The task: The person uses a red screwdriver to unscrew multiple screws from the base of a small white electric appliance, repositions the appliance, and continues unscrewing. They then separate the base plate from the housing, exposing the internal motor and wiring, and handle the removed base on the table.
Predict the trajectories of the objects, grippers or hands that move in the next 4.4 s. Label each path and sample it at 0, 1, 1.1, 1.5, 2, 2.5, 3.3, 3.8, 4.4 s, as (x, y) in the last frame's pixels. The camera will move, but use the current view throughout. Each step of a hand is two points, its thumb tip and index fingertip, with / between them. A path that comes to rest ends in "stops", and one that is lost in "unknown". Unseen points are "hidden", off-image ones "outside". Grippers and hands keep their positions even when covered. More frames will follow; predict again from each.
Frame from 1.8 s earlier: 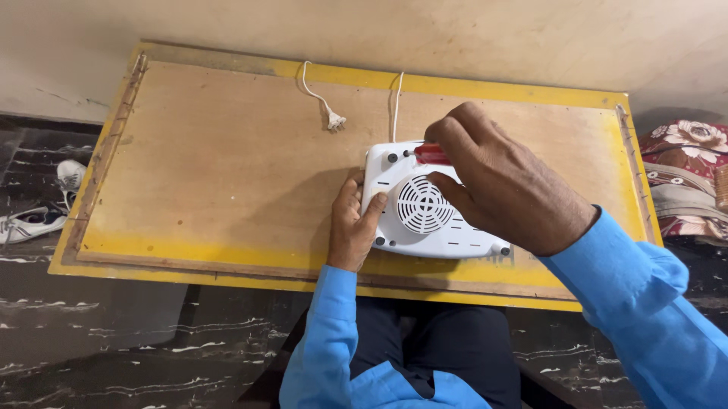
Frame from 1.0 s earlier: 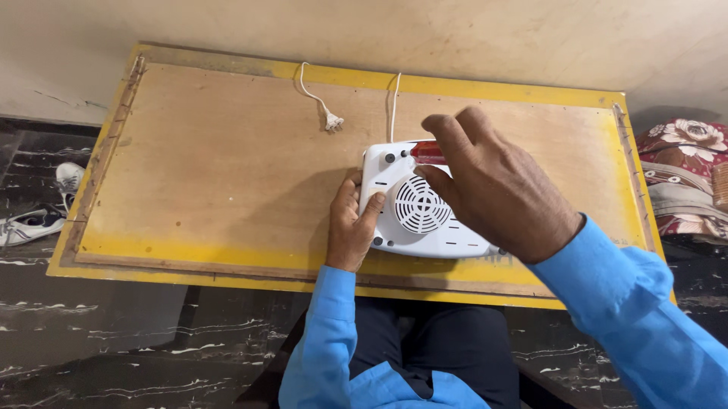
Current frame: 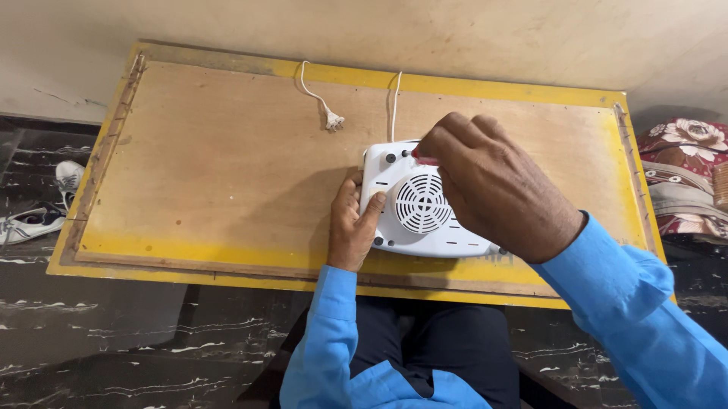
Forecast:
red-handled screwdriver: (424, 157) (431, 157) (415, 159) (417, 156) (425, 158) (433, 152) (541, 218) (534, 219) (534, 219)
white appliance housing with motor: hidden hidden hidden (432, 142) (422, 142) (442, 142) (456, 148) stops
left hand: (385, 191)/(377, 172) (386, 191)/(378, 171) (386, 190)/(378, 170) (386, 189)/(377, 170) (386, 193)/(377, 173) (385, 196)/(377, 178) (375, 200)/(367, 185) (375, 199)/(366, 182) (373, 198)/(364, 179)
right hand: (442, 171)/(428, 149) (432, 173)/(447, 150) (434, 177)/(434, 160) (438, 180)/(430, 155) (439, 179)/(434, 152) (467, 191)/(451, 162) (547, 224)/(554, 216) (559, 233)/(559, 229) outside/(373, 404)

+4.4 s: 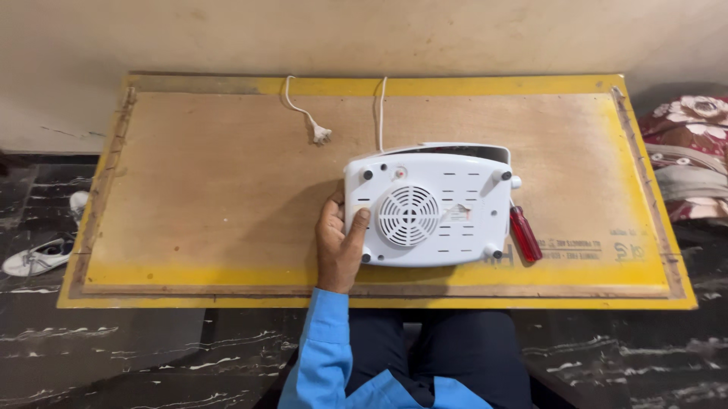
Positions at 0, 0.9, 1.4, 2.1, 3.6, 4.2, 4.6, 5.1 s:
red-handled screwdriver: (522, 231) (522, 231) hidden hidden (524, 224) (565, 201) (443, 175) (385, 173)
left hand: (366, 208)/(357, 189) (368, 208)/(359, 189) (368, 206)/(360, 190) (369, 194)/(359, 180) (375, 180)/(370, 167) (376, 179)/(371, 165) (380, 174)/(374, 157) (384, 176)/(378, 159)
right hand: outside (519, 209)/(545, 182) (505, 180)/(508, 167) (512, 167)/(513, 157) (519, 224)/(531, 206) (615, 211)/(654, 203) (479, 175)/(513, 148) (411, 172)/(421, 146)

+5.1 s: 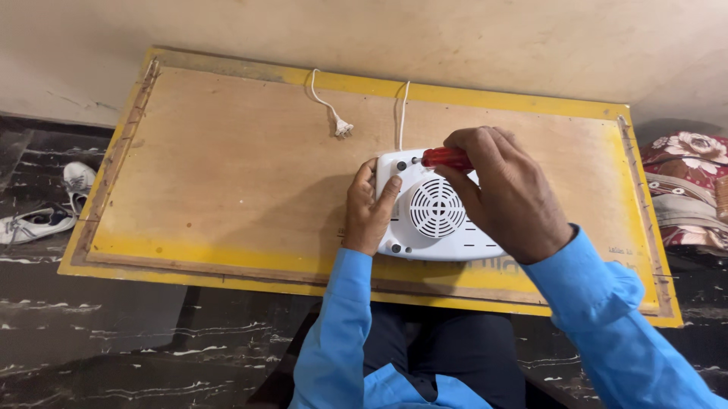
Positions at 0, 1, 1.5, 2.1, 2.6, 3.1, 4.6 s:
right hand: (439, 170)/(454, 145) (464, 169)/(441, 155) (449, 166)/(452, 152) (446, 167)/(454, 151) (445, 172)/(461, 146) (443, 167)/(461, 148) (455, 170)/(443, 155)

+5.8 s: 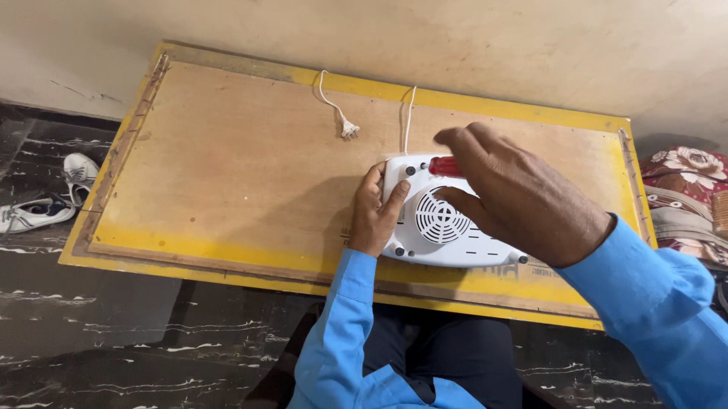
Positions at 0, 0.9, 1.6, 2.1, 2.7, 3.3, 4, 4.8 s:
right hand: (448, 188)/(451, 151) (454, 176)/(444, 154) (451, 171)/(471, 158) (453, 170)/(466, 159) (442, 167)/(464, 160) (448, 186)/(461, 153) (451, 177)/(439, 164) (444, 175)/(456, 163)

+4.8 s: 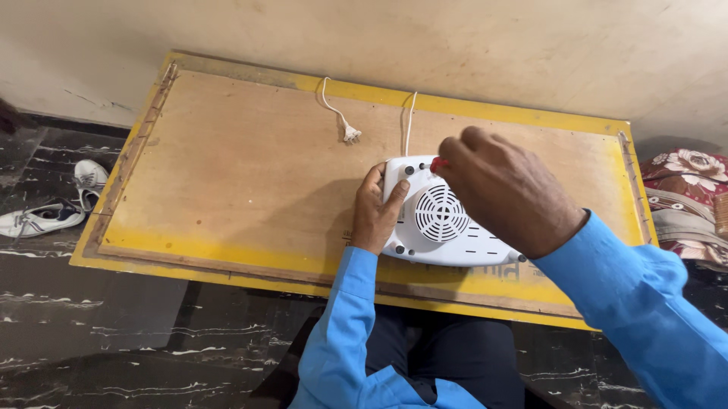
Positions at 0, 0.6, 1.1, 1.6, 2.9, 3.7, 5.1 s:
red-handled screwdriver: (438, 165) (441, 167) (447, 168) (449, 163) (602, 218) (545, 255) (540, 245)
white vented base plate: (456, 212) (456, 212) (455, 212) (455, 211) (464, 221) (462, 242) (448, 252)
white appliance housing with motor: hidden hidden hidden hidden (464, 166) (464, 166) (453, 181)
left hand: (417, 168)/(409, 150) (417, 169)/(409, 152) (418, 165)/(407, 147) (421, 159)/(414, 138) (415, 187)/(407, 164) (403, 209)/(396, 187) (379, 220)/(372, 195)
right hand: (444, 177)/(455, 165) (444, 174)/(454, 163) (441, 180)/(459, 162) (447, 168)/(466, 158) (668, 236)/(641, 232) (543, 249)/(552, 251) (516, 213)/(505, 212)

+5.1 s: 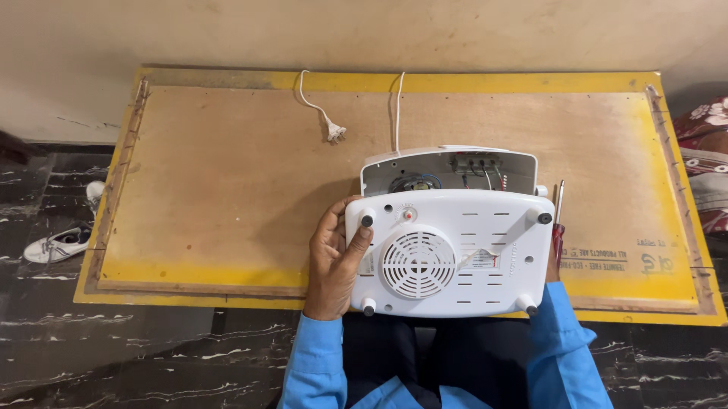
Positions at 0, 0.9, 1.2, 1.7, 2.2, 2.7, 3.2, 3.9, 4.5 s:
white vented base plate: (448, 253) (429, 220) (430, 208) (434, 202) (433, 202) (428, 197) stops
white appliance housing with motor: (448, 174) (438, 112) (438, 93) (432, 85) stops
left hand: (370, 227)/(363, 199) (359, 201)/(350, 179) (361, 192)/(352, 170) (371, 185)/(361, 166) (377, 183)/(367, 163) (379, 173)/(369, 158) (369, 180)/(365, 170) (368, 175)/(362, 162) (369, 176)/(362, 162)
right hand: (529, 193)/(517, 192) (505, 119)/(501, 149) (502, 98)/(496, 128) (535, 116)/(516, 123) (492, 224)/(498, 202) (498, 223)/(495, 202) (488, 238)/(491, 208) (493, 226)/(486, 206) (490, 230)/(485, 208)

